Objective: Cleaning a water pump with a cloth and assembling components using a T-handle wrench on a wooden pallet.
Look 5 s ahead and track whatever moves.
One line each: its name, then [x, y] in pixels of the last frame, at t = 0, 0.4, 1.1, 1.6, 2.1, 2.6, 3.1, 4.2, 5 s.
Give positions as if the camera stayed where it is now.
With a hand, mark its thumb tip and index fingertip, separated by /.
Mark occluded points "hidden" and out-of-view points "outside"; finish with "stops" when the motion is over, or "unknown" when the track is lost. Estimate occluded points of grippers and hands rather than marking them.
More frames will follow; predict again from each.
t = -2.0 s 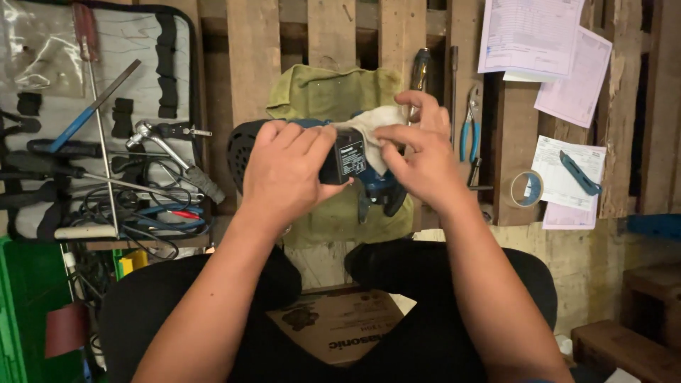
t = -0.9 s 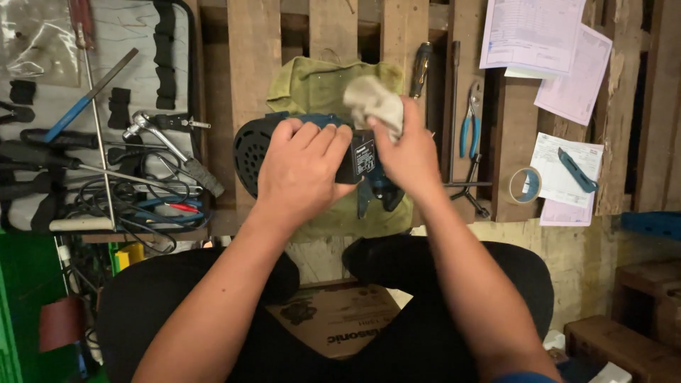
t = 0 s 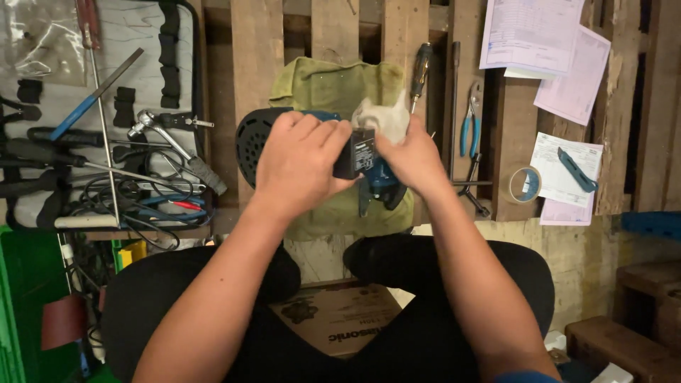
blue water pump: [330, 152] [326, 151] [326, 148] [330, 141] [322, 131] [340, 130] [361, 127] [341, 126] [332, 120]
white wiping cloth: [385, 117] [382, 122] [381, 124] [392, 123] [368, 119] [402, 89] [436, 91] [385, 160] [358, 176]
left hand: [356, 171]/[348, 127] [353, 164]/[341, 121] [349, 161]/[332, 115] [351, 161]/[332, 109] [343, 139]/[308, 94] [341, 133]/[306, 105] [356, 125]/[327, 102] [322, 105]/[302, 99] [311, 98]/[295, 99]
right hand: [368, 141]/[396, 120] [363, 164]/[387, 124] [372, 166]/[381, 135] [398, 154]/[400, 128] [376, 137]/[371, 129] [417, 107]/[409, 106] [455, 106]/[446, 108] [396, 157]/[387, 154] [364, 179]/[363, 179]

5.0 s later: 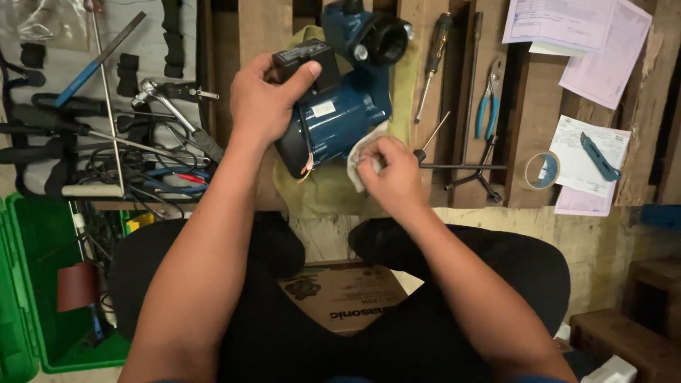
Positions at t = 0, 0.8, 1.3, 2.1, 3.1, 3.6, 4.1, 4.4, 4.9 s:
blue water pump: [335, 94] [333, 90] [331, 95] [332, 98] [347, 101] [351, 102] [343, 95] [350, 96] [333, 90]
white wiping cloth: [362, 155] [335, 169] [355, 178] [381, 140] [362, 136] [362, 135] [357, 123] [372, 126] [345, 151]
left hand: [313, 68]/[297, 70] [310, 60]/[291, 77] [306, 71]/[291, 74] [311, 79]/[294, 73] [340, 97]/[308, 76] [345, 99]/[312, 76] [332, 87]/[305, 81] [346, 92]/[309, 81] [321, 76]/[290, 85]
right hand: [368, 158]/[367, 158] [353, 162]/[353, 147] [365, 156]/[361, 150] [383, 133]/[384, 122] [362, 165]/[363, 100] [330, 195]/[330, 131] [323, 178]/[337, 124] [339, 167]/[330, 142] [326, 187]/[325, 175]

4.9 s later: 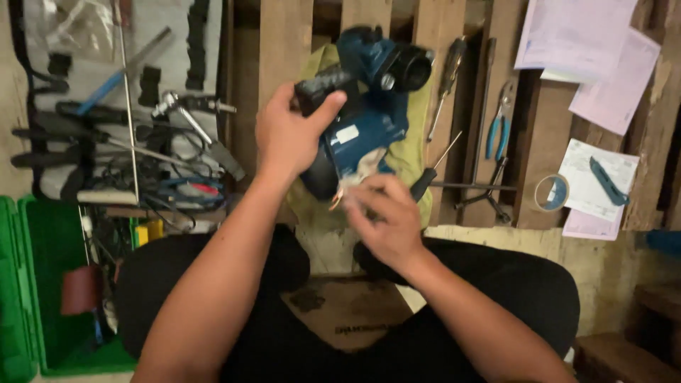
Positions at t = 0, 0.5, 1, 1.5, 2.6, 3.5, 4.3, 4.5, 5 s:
blue water pump: [356, 110] [365, 113] [369, 114] [363, 115] [391, 128] [401, 136] [393, 131] stops
white wiping cloth: [364, 169] [361, 171] [344, 173] [361, 185] hidden [423, 243] [376, 195] [375, 202] [409, 239]
left hand: [347, 97]/[313, 102] [359, 105]/[323, 106] [361, 110]/[324, 100] [354, 112]/[321, 104] [399, 147]/[355, 126] [403, 157]/[365, 136] [394, 151]/[355, 127] [389, 152]/[351, 124] [387, 141]/[350, 132]
right hand: [343, 204]/[343, 192] [331, 199]/[331, 169] [325, 193]/[330, 159] [349, 215]/[344, 199] [381, 173]/[392, 176] [410, 218]/[417, 237] [377, 182]/[389, 191] [377, 192]/[387, 205] [397, 211]/[422, 229]

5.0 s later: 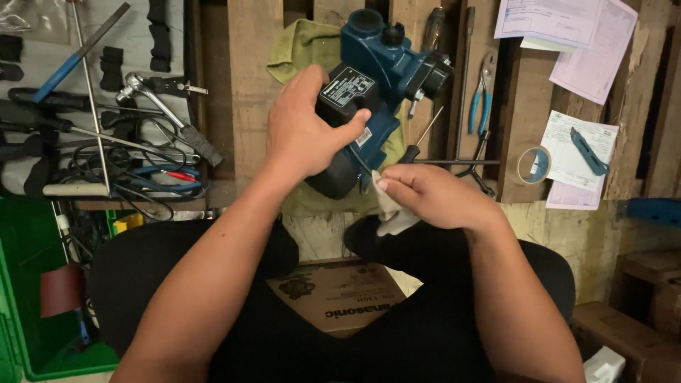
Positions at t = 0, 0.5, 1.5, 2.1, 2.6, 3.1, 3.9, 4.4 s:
blue water pump: [365, 103] [356, 99] [355, 96] [352, 97] [352, 96] [352, 95] [358, 102] [352, 121]
white wiping cloth: [392, 211] [427, 169] [414, 209] [408, 206] [411, 205] [405, 211] [433, 122] hidden
left hand: [363, 111]/[324, 103] [354, 106]/[316, 99] [352, 103]/[313, 96] [349, 100]/[310, 96] [350, 103]/[312, 97] [349, 101]/[311, 97] [350, 111]/[312, 100] [346, 122]/[338, 63]
right hand: [379, 183]/[405, 200] [422, 139]/[429, 176] [390, 184]/[388, 191] [391, 171]/[387, 182] [396, 163]/[383, 176] [376, 183]/[374, 188] [449, 77]/[464, 36] [404, 130]/[430, 132]

